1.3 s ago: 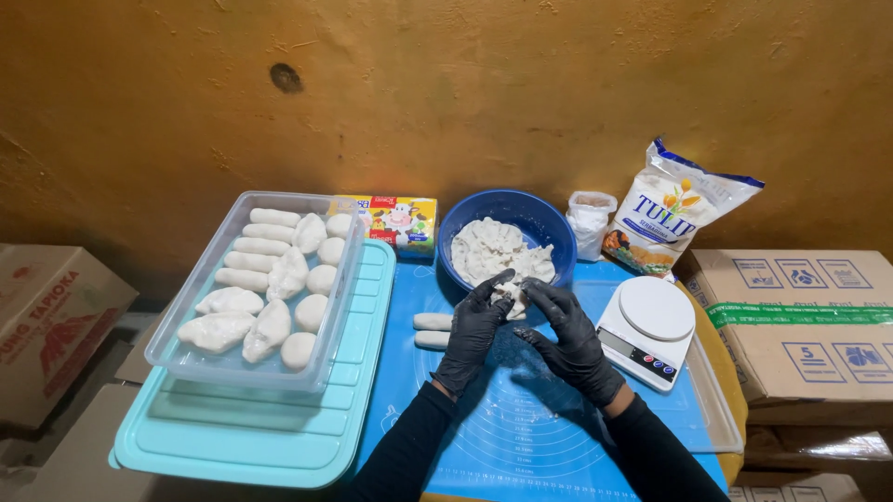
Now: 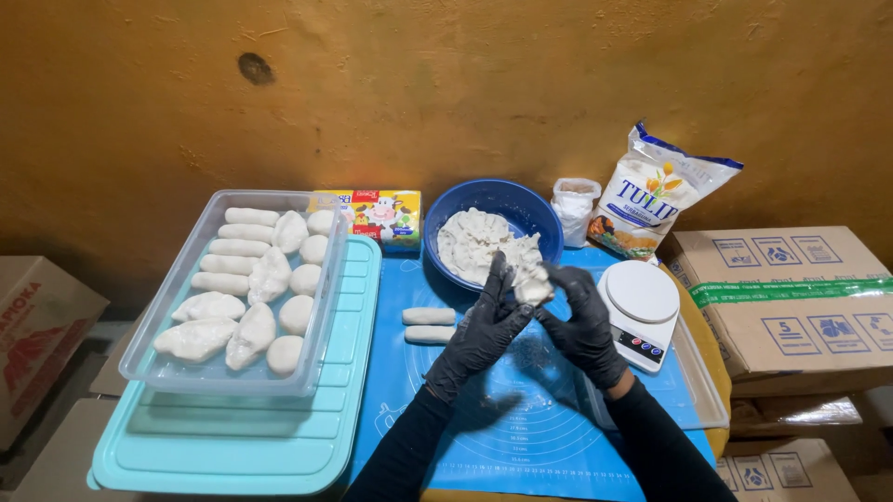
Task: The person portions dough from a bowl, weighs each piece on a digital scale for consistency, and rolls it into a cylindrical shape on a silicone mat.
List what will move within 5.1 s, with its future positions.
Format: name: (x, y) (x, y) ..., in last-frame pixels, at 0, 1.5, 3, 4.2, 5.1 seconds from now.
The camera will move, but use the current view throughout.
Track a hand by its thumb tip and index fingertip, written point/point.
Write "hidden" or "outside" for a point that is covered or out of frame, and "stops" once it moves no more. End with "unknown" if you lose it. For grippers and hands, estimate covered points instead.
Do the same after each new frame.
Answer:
white dough portion: (532, 284) (643, 281) stops
left hand: (527, 305)/(496, 252) (509, 300)/(504, 276) (503, 300)/(504, 281) (507, 300)/(495, 268) (491, 292)/(490, 278)
right hand: (530, 303)/(548, 266) (630, 341)/(663, 268) (693, 270)/(694, 262) (644, 279)/(664, 265) (528, 242)/(525, 238)

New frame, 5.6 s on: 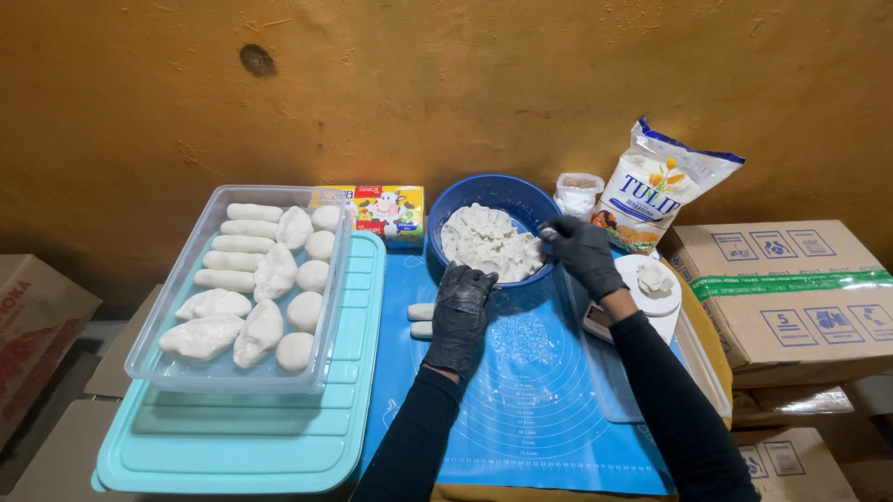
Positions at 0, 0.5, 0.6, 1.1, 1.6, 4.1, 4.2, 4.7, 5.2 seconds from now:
white dough portion: (653, 279) (653, 279) (653, 279) (651, 277) (655, 255) hidden (552, 308) (526, 317) (472, 299)
small pinch of white dough: (548, 234) (672, 257) (669, 259) hidden hidden hidden hidden hidden hidden
left hand: (497, 289)/(498, 271) (493, 286)/(497, 271) (494, 286)/(498, 270) (497, 287)/(498, 270) (516, 282)/(513, 252) (538, 310)/(535, 268) (551, 319)/(542, 269) (523, 317)/(527, 292) (459, 261)/(490, 282)
right hand: (545, 230)/(544, 225) (669, 250)/(679, 239) (667, 252)/(674, 250) (659, 261)/(663, 255) (644, 255)/(653, 241) (546, 323)/(547, 314) (563, 289)/(565, 266) (535, 307)/(537, 283) (558, 215)/(552, 203)

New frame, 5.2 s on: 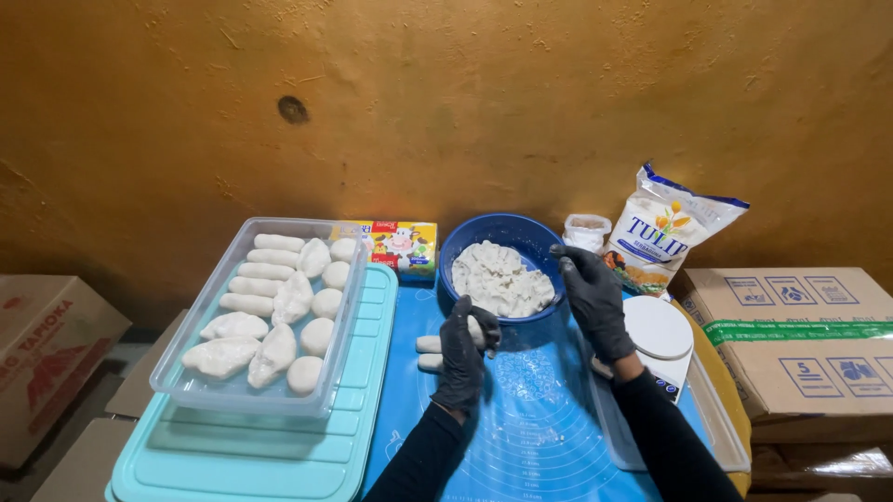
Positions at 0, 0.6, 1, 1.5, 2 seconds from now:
white dough portion: (476, 332) (482, 323) (489, 316) (503, 323) (501, 329)
left hand: (464, 295)/(494, 316) (468, 290)/(495, 287) (478, 296)/(489, 277) (492, 302)/(504, 279) (488, 303)/(505, 287)
right hand: (560, 253)/(555, 242) (530, 273)/(531, 274) (521, 262)/(524, 258) (521, 319)/(519, 308) (530, 332)/(512, 312)

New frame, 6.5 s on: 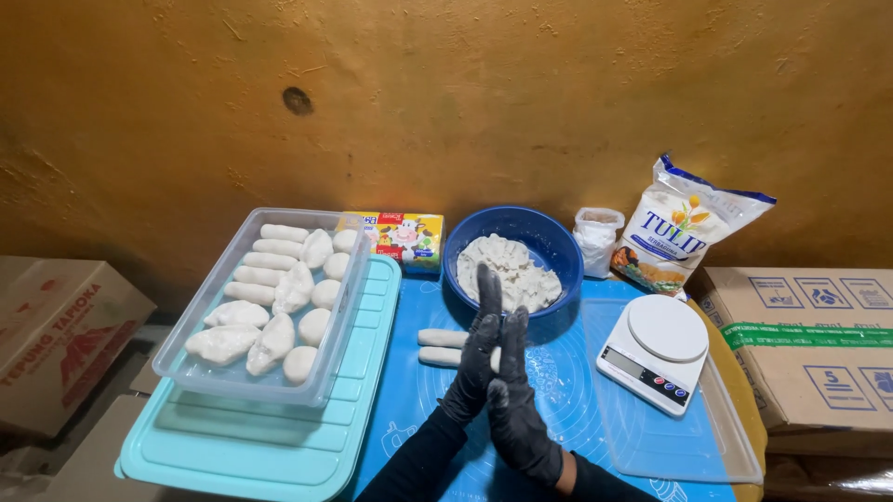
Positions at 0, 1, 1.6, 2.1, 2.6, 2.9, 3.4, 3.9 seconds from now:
white dough portion: (495, 360) (511, 364) (505, 360) (560, 345) (533, 340) (539, 332) stops
left hand: (500, 319)/(494, 274) (512, 327)/(526, 283) (507, 324)/(517, 286) (561, 349)/(571, 324) (536, 326)/(537, 322) (542, 301)/(552, 313) (541, 318)/(544, 326) (547, 315)/(547, 317)
right hand: (499, 380)/(519, 317) (558, 344)/(558, 320) (515, 361)/(532, 306) (601, 296)/(620, 268) (516, 369)/(521, 293) (520, 360)/(531, 286) (525, 361)/(533, 282) (522, 354)/(530, 284)

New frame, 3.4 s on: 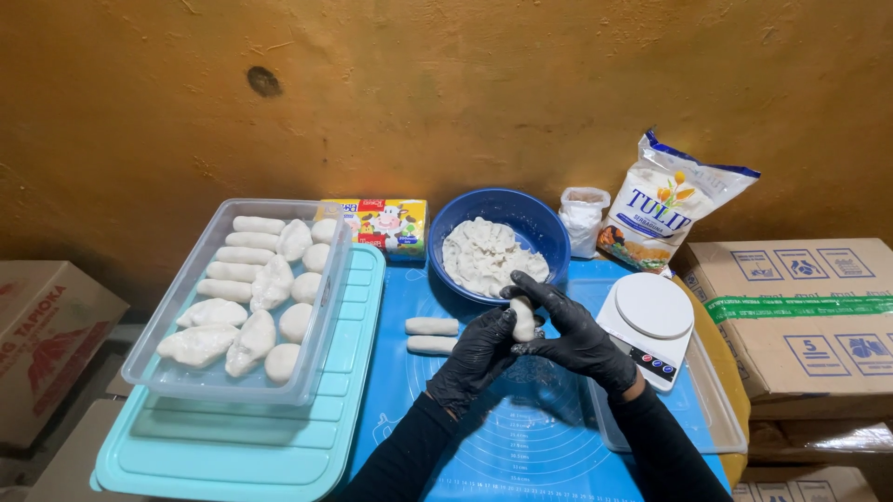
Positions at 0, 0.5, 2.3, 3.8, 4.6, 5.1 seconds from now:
white dough portion: (522, 319) (521, 318) (474, 352) (524, 385) (525, 373) hidden
left hand: (526, 304)/(529, 312) (533, 302)/(532, 303) (479, 296)/(475, 258) (528, 439)/(519, 382) (533, 421)/(528, 371) (532, 405)/(528, 353)
right hand: (511, 350)/(518, 270) (508, 343)/(514, 271) (486, 386)/(499, 313) (551, 430)/(531, 382) (530, 425)/(525, 379) (524, 404)/(521, 355)

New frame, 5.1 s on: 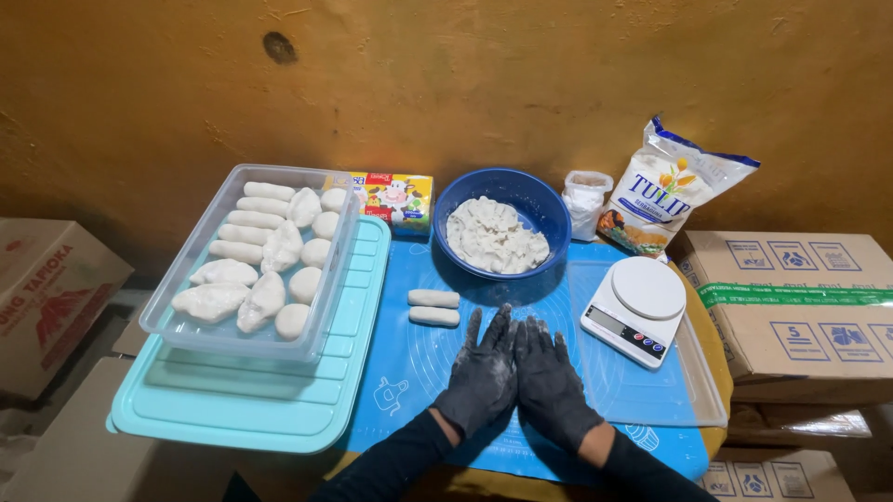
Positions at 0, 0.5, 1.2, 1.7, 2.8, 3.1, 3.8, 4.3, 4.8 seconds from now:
left hand: (525, 374)/(524, 327) (516, 353)/(516, 309) (515, 345)/(514, 303) (512, 373)/(508, 324) (516, 388)/(508, 336) (512, 380)/(506, 328) (511, 368)/(503, 324) (498, 335)/(505, 305) (501, 346)/(509, 312)
right hand: (518, 375)/(517, 329) (510, 355)/(513, 309) (506, 351)/(509, 306) (516, 370)/(511, 326) (519, 381)/(509, 339) (506, 372)/(508, 330) (509, 369)/(505, 327) (539, 326)/(525, 296) (521, 347)/(509, 318)

